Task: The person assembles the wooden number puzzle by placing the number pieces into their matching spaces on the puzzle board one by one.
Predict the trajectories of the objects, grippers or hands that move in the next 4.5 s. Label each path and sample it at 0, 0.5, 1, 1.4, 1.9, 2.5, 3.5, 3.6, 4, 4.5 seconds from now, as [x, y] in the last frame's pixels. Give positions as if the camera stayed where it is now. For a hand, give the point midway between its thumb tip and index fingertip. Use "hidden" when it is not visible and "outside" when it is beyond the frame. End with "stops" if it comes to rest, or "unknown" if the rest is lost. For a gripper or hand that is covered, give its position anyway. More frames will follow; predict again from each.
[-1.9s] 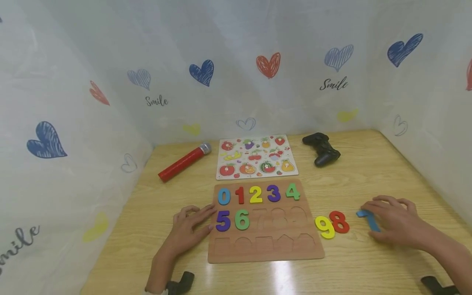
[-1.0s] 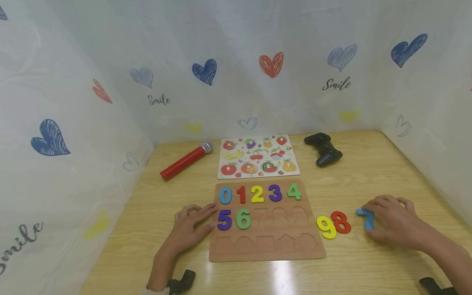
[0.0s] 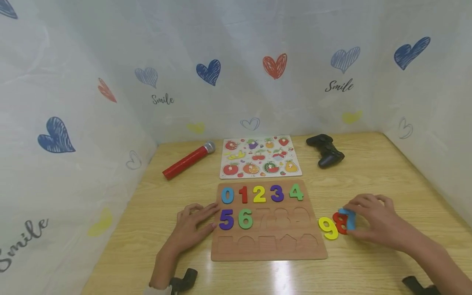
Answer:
blue number 7 piece: [349, 218] [338, 219] [329, 219] [323, 219] [313, 218] [303, 217] [288, 216] [286, 216] [278, 215] [271, 215]
right hand: [345, 223] [335, 225] [326, 224] [320, 224] [308, 223] [299, 222] [284, 221] [282, 221] [274, 220] [266, 221]

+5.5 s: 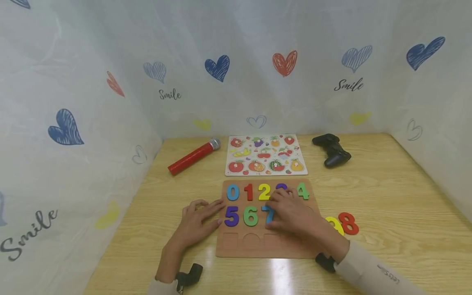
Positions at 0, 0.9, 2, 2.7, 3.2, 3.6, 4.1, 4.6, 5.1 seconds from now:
red number 8 piece: [349, 223] [349, 223] [349, 223] [349, 223] [353, 224] [353, 223] [351, 221] [341, 217] [328, 217]
right hand: [263, 219] [284, 222] [316, 224] [330, 227] [340, 228] [346, 227] [346, 225] [336, 221] [324, 221]

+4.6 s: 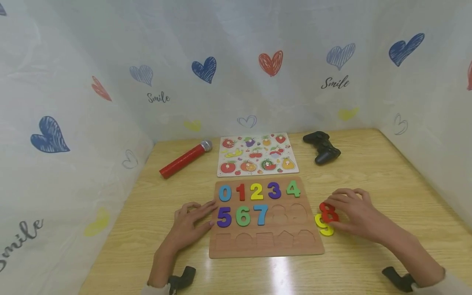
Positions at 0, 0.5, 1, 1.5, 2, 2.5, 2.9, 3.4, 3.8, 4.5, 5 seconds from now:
red number 8 piece: [329, 213] [317, 214] [306, 214] [296, 213] [287, 213] [281, 213] stops
right hand: [326, 217] [314, 218] [302, 217] [292, 216] [284, 216] [277, 217] [276, 218] [277, 218] [286, 219] [301, 223] [312, 226]

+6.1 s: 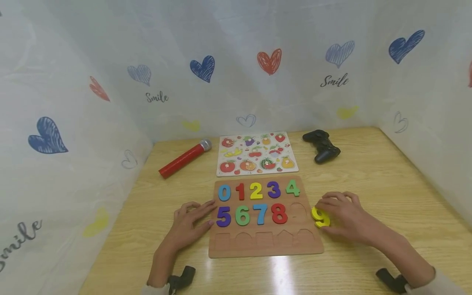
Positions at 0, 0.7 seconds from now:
yellow number 9 piece: [321, 216] [307, 212]
right hand: [317, 222] [304, 216]

